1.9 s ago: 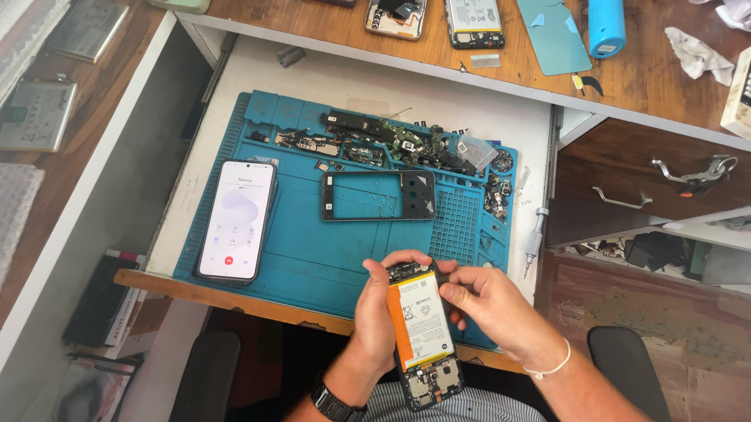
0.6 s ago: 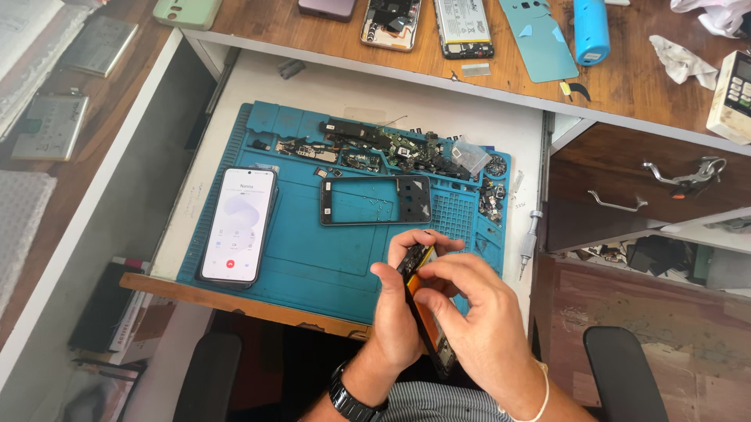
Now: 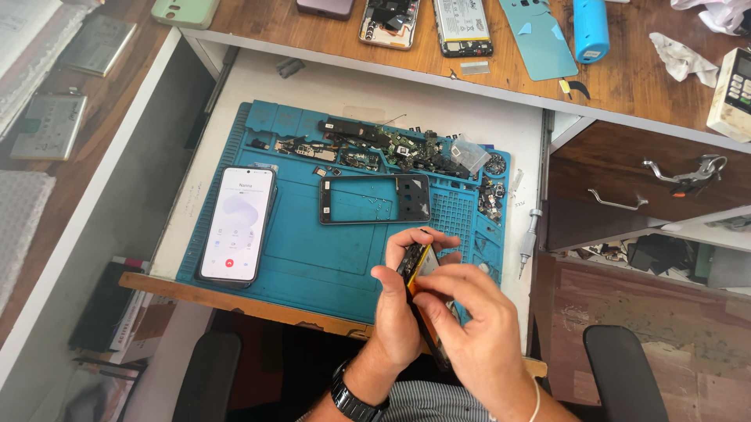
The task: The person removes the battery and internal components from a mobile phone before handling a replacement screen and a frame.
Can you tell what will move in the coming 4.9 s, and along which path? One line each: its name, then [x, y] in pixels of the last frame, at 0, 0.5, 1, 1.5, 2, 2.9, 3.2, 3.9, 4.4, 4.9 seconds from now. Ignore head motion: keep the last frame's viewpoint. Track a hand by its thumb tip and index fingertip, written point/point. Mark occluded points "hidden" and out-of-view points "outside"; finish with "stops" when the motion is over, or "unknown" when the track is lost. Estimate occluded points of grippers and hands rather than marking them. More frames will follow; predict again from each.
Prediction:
opened phone chassis: [427, 307] [426, 301] [425, 294] [422, 294] [417, 284] [437, 295] [443, 300] [446, 301] [446, 302] [433, 298]
phone battery with orange pull tab: [427, 293] [429, 295] [428, 290] [424, 282] [418, 274] [447, 305] [452, 307] [456, 306] [458, 307] [434, 292]
left hand: [371, 270]/[430, 239] [384, 277]/[429, 235] [382, 267]/[425, 229] [383, 269]/[424, 229] [366, 249]/[413, 220] [446, 253]/[427, 239] [453, 261]/[433, 249] [454, 264]/[433, 250] [454, 265]/[435, 250] [430, 257]/[422, 245]
right hand: [424, 298]/[425, 281] [438, 286]/[435, 286] [437, 295]/[429, 266] [435, 305]/[431, 308] [424, 317]/[435, 311] [435, 294]/[438, 290] [435, 294]/[440, 289] [445, 291]/[455, 294] [446, 291]/[457, 294] [442, 309]/[438, 291]

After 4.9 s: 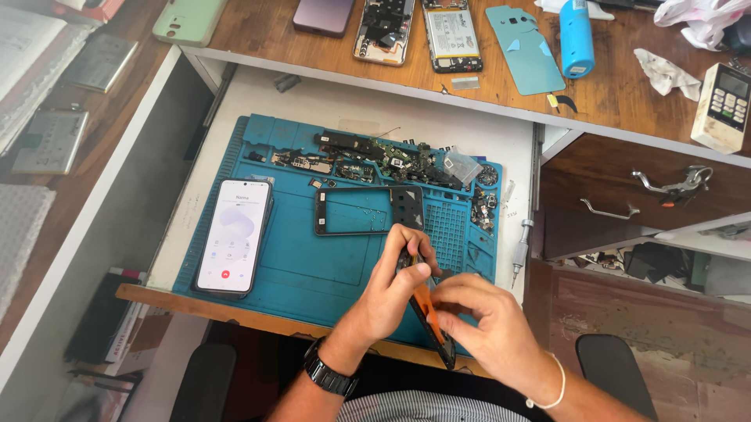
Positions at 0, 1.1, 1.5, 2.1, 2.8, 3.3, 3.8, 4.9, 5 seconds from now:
opened phone chassis: [426, 308] [425, 312] [429, 313] [431, 312] [435, 312] stops
phone battery with orange pull tab: [428, 302] [428, 304] [430, 305] [435, 304] [439, 304] [446, 308] [447, 313] stops
left hand: [423, 268]/[415, 256] [424, 269]/[415, 259] [424, 267]/[415, 259] [432, 268]/[420, 258] [438, 269]/[426, 259] [447, 275]/[433, 260] [447, 273]/[432, 261] [452, 283]/[436, 264] [450, 280]/[434, 263]
right hand: [436, 319]/[432, 302] [434, 316]/[430, 306] [435, 316]/[434, 307] [441, 309]/[440, 298] [444, 309]/[446, 298] [452, 315]/[451, 313] [453, 316]/[448, 306] [463, 327]/[459, 299] [442, 339]/[448, 309]

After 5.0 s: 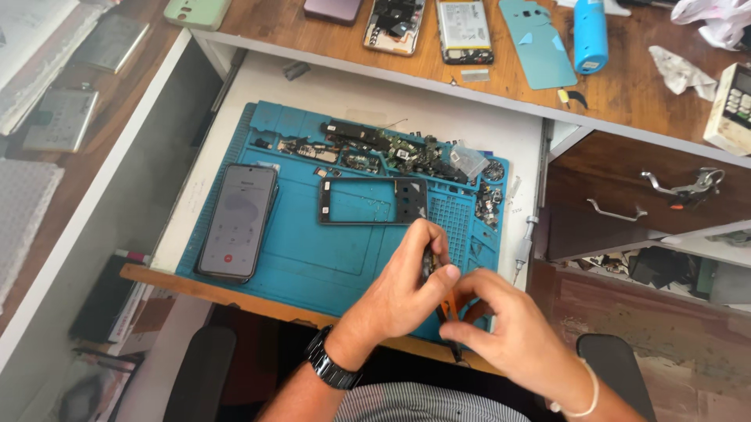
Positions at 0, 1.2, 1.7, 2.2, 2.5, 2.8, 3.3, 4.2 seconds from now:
opened phone chassis: [442, 305] [442, 311] [443, 314] [454, 318] [444, 306] [441, 302] [443, 300] [449, 306]
phone battery with orange pull tab: [448, 306] [446, 307] [449, 309] [451, 310] [452, 311] [448, 308] [454, 312] [464, 320]
left hand: [453, 272]/[437, 254] [453, 271]/[436, 254] [459, 281]/[442, 256] [470, 288]/[452, 259] [459, 269]/[441, 251] [452, 265]/[436, 247] [456, 276]/[442, 245] [472, 290]/[447, 258]
right hand: [443, 331]/[449, 301] [451, 315]/[452, 302] [458, 315]/[452, 314] [469, 325]/[461, 329] [460, 317]/[454, 314] [460, 298]/[459, 270] [441, 307]/[459, 291] [460, 311]/[479, 309]

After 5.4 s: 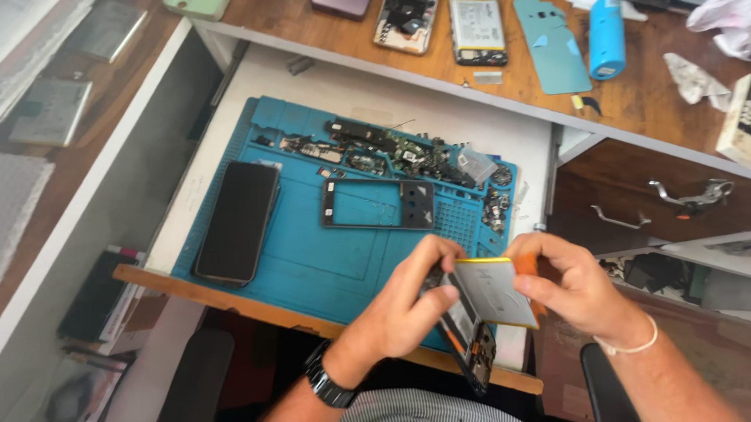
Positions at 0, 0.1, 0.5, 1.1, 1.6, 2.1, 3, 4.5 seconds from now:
opened phone chassis: [461, 328] [459, 337] [446, 334] [463, 344] [467, 352] [467, 356] [472, 373] [329, 352]
phone battery with orange pull tab: [495, 292] [495, 290] [478, 290] [489, 303] [497, 302] [500, 309] [513, 325] [372, 204]
phone motherboard: [482, 355] [485, 370] [472, 367] [492, 372] [496, 386] [497, 394] [505, 415] [367, 326]
left hand: [450, 298]/[448, 276] [438, 296]/[442, 270] [416, 296]/[430, 260] [438, 313]/[442, 275] [436, 312]/[440, 278] [433, 315]/[441, 279] [446, 331]/[456, 294] [254, 324]/[276, 294]
right hand: [517, 281]/[523, 280] [509, 291]/[511, 258] [488, 293]/[505, 263] [486, 297]/[499, 283] [493, 294]/[492, 276] [500, 301]/[496, 281] [524, 314]/[511, 293] [387, 227]/[372, 201]

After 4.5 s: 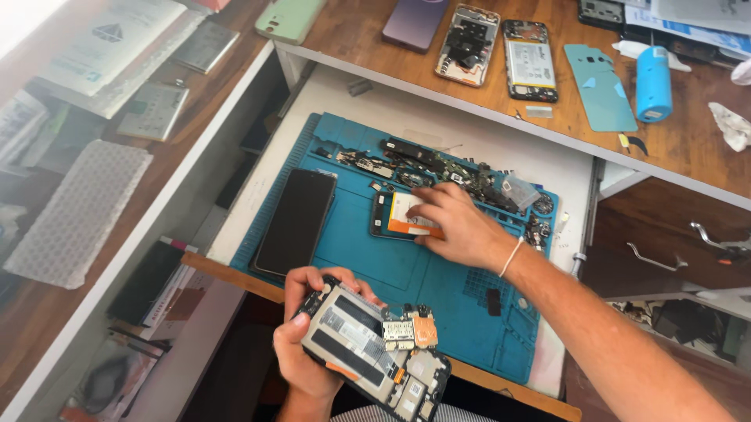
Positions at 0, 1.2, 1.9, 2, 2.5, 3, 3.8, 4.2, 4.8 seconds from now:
opened phone chassis: [372, 351] [371, 350] [449, 304] [462, 305] [461, 330] [463, 330] [444, 309] [442, 300] [434, 293]
phone battery with orange pull tab: [417, 216] [397, 226] [412, 223] stops
phone motherboard: [410, 329] [407, 328] [454, 253] [460, 263] [441, 293] [482, 270] [537, 289] [533, 272] [564, 283]
black phone frame: [417, 218] [400, 229] [414, 227] stops
left hand: [307, 315]/[324, 290] [306, 310]/[323, 289] [424, 346]/[378, 305] [380, 321]/[375, 286] [416, 290]/[478, 301] [413, 287]/[469, 287] [397, 277]/[459, 279] [397, 272]/[457, 274] [391, 271]/[450, 270]
right hand: [423, 240]/[411, 214] [396, 259]/[403, 215] [502, 276]/[485, 249] [515, 273]/[498, 247] [481, 278]/[478, 228] [470, 300]/[454, 253] [553, 295]/[548, 285] [544, 300]/[545, 292] [566, 289]/[559, 271]

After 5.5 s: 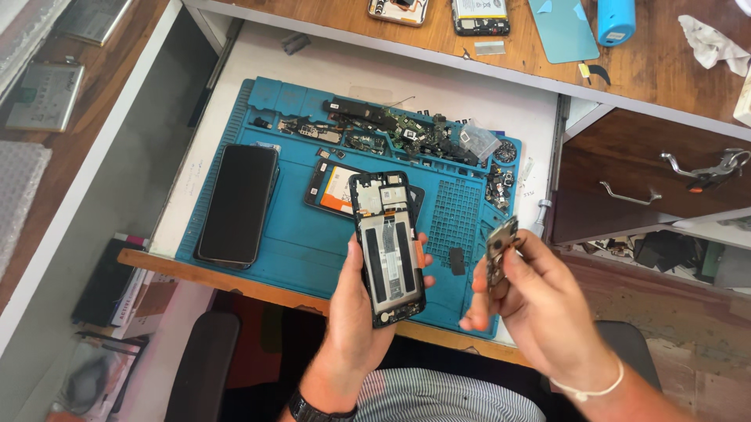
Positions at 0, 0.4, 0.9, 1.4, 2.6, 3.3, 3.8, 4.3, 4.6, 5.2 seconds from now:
opened phone chassis: [388, 249] [390, 246] [396, 249] [395, 240] [411, 231] [414, 233] [422, 238] [410, 225] [418, 227] [413, 233]
phone motherboard: [500, 252] [460, 281] [465, 279] [473, 264] [493, 263] [492, 267] [496, 273] [480, 321] [477, 326] [478, 319]
left hand: [348, 239]/[404, 223] [351, 240]/[403, 221] [359, 239]/[414, 228] [362, 239]/[405, 226] [424, 292]/[417, 248] [431, 287]/[415, 253] [440, 298]/[420, 257] [427, 289]/[406, 247] stops
right hand: [512, 255]/[493, 256] [470, 274]/[449, 280] [474, 268]/[462, 270] [483, 258]/[474, 265] [506, 257]/[489, 261] [506, 260]/[491, 264] [507, 259]/[490, 270] [469, 296]/[450, 291] [464, 309]/[445, 296] [463, 298]/[439, 295]

